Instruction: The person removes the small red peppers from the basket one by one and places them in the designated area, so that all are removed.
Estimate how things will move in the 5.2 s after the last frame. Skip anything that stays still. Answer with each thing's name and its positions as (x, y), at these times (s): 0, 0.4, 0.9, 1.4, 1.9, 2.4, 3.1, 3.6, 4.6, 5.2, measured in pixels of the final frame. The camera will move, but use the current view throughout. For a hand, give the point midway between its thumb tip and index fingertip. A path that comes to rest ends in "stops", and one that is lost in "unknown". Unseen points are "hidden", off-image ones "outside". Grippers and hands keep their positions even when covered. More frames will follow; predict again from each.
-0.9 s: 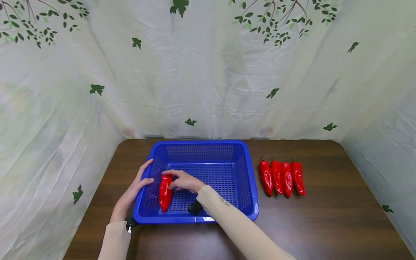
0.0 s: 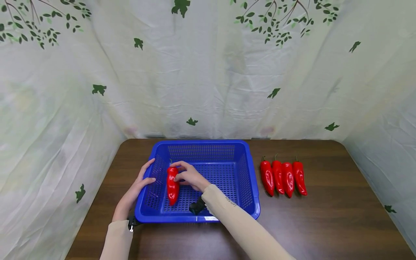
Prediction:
small red pepper: (173, 186) (179, 182) (188, 178) (195, 173) (203, 169) (212, 165) (227, 162) (233, 161) (251, 160) (261, 162)
right hand: (166, 173) (169, 171) (178, 165) (185, 161) (193, 156) (204, 151) (219, 149) (226, 147) (244, 145) (256, 146)

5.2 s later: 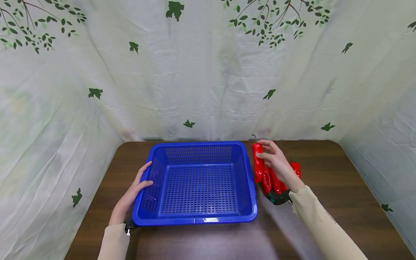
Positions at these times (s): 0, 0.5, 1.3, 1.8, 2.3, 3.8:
small red pepper: (258, 162) (267, 164) (281, 168) (292, 171) (299, 173) (307, 179)
right hand: (252, 147) (261, 148) (274, 153) (285, 155) (293, 156) (301, 165)

